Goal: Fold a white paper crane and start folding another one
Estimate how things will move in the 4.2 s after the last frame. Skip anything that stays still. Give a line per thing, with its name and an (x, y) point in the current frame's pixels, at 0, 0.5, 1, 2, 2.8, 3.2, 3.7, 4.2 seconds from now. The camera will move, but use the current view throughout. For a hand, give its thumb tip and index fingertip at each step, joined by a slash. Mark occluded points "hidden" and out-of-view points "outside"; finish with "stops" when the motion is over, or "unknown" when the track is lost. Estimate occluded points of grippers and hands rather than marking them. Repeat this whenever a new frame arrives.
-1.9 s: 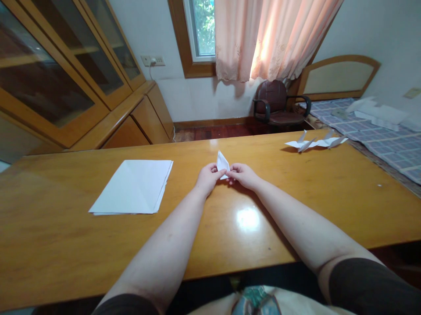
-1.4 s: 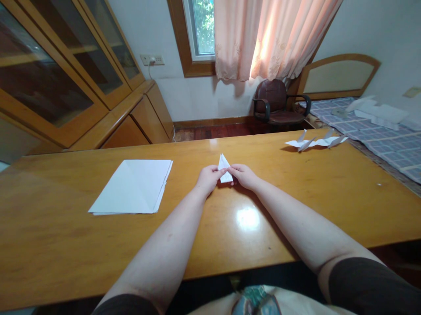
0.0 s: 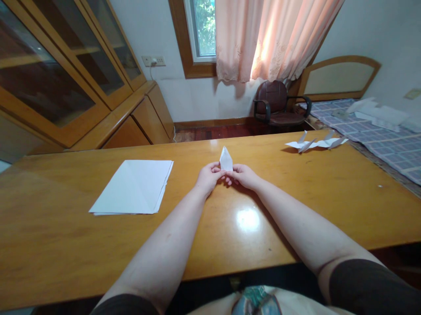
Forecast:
partly folded white paper crane: (226, 161) (228, 161) (228, 167) (227, 172) (229, 173) (228, 172) (232, 178) (233, 177)
left hand: (228, 172)/(225, 165) (217, 162)/(218, 158) (222, 163)/(220, 158) (220, 166)/(217, 157) (221, 167)/(219, 165) (219, 166)/(218, 165) (224, 170)/(224, 169) (226, 170)/(226, 169)
right hand: (225, 171)/(225, 177) (227, 174)/(226, 176) (232, 180)/(232, 183) (232, 184)/(232, 186) (237, 185)/(238, 188) (232, 182)/(232, 185) (228, 174)/(231, 180) (227, 169)/(229, 175)

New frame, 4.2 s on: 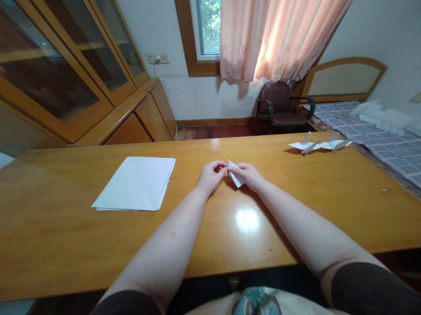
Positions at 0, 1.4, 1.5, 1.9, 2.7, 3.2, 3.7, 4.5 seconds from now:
partly folded white paper crane: (236, 176) (237, 180) (237, 180) (236, 179) (237, 179) (230, 173) (224, 168) (226, 165)
left hand: (228, 169)/(228, 168) (228, 168)/(230, 166) (226, 166)/(230, 167) (229, 170)/(230, 169) (230, 171)/(230, 175) (224, 165)/(224, 170) (217, 162)/(219, 166) (217, 163)/(217, 164)
right hand: (230, 168)/(231, 174) (231, 170)/(233, 174) (231, 170)/(234, 174) (232, 168)/(233, 173) (231, 169)/(234, 171) (234, 164)/(234, 165) (233, 169)/(235, 167) (237, 162)/(238, 163)

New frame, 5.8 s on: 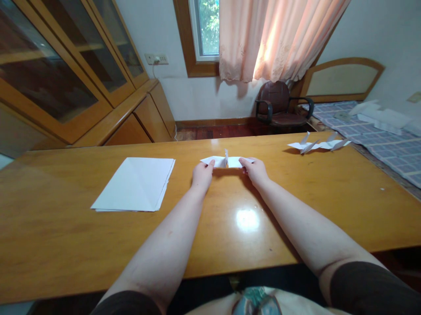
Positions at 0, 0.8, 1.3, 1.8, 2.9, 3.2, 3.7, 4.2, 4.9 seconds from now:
left hand: (214, 161)/(214, 169) (219, 163)/(220, 163) (228, 167)/(231, 168) (223, 164)/(218, 158) (218, 162)/(218, 161) (216, 161)/(219, 164) (214, 159)/(214, 159) (231, 169)/(228, 164) (229, 169)/(228, 166)
right hand: (241, 159)/(243, 167) (237, 162)/(240, 167) (228, 173)/(231, 166) (230, 173)/(233, 167) (229, 176)/(231, 169) (228, 177)/(231, 169) (227, 177)/(230, 169) (230, 169)/(232, 167) (230, 170)/(231, 166)

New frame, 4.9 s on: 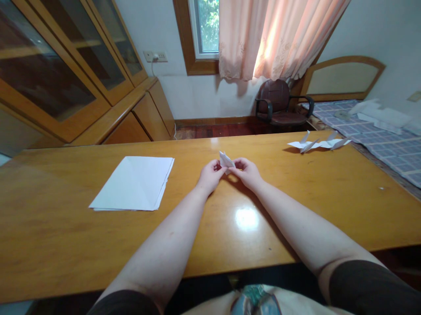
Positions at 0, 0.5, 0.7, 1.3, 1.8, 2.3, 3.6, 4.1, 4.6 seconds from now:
partly folded white paper crane: (226, 161) (225, 163) (226, 163) (223, 166) (224, 167) (227, 163) (229, 171) (231, 174) (232, 176)
left hand: (228, 168)/(227, 165) (230, 168)/(228, 164) (229, 168)/(229, 163) (230, 170)/(226, 160) (229, 170)/(227, 163) (229, 169)/(226, 164) (230, 168)/(233, 168) (232, 170)/(234, 170) (234, 172)/(235, 175)

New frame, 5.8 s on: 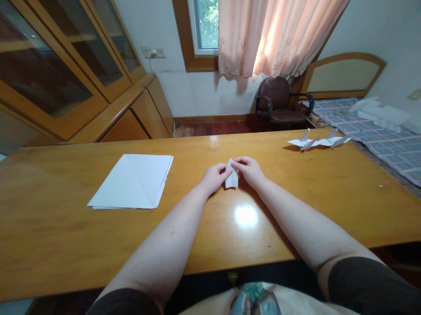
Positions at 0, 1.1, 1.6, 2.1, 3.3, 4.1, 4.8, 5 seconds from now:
partly folded white paper crane: (232, 175) (227, 170) (228, 164) (234, 156) (230, 158) stops
left hand: (234, 171)/(234, 172) (227, 163)/(226, 162) (226, 163)/(223, 164) (231, 168)/(229, 170) (228, 166)/(226, 167) (230, 173)/(224, 154) (227, 168)/(228, 163) (228, 169)/(229, 165)
right hand: (231, 164)/(232, 165) (225, 176)/(227, 180) (225, 177)/(225, 177) (230, 162)/(230, 170) (231, 162)/(227, 171) (230, 162)/(230, 172) (228, 170)/(229, 171) (228, 172)/(229, 170)

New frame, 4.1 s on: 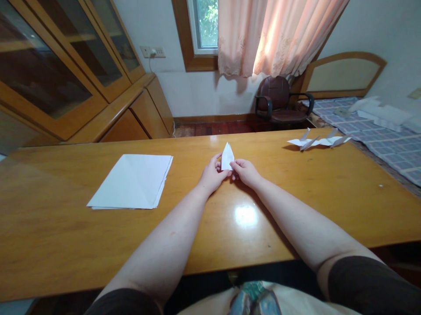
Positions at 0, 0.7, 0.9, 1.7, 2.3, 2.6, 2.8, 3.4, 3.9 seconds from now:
partly folded white paper crane: (228, 157) (228, 157) (228, 157) (228, 162) (229, 168) (230, 169) (231, 169) stops
left hand: (230, 173)/(223, 154) (227, 168)/(228, 162) (228, 169)/(229, 165) (222, 161)/(223, 158) (225, 167)/(223, 152) (226, 168)/(223, 154) (225, 168)/(221, 155) (225, 167)/(225, 156) (225, 164)/(223, 160)
right hand: (229, 162)/(230, 172) (228, 170)/(229, 171) (228, 172)/(228, 170) (229, 168)/(227, 173) (230, 175)/(231, 180) (233, 176)/(234, 181) stops

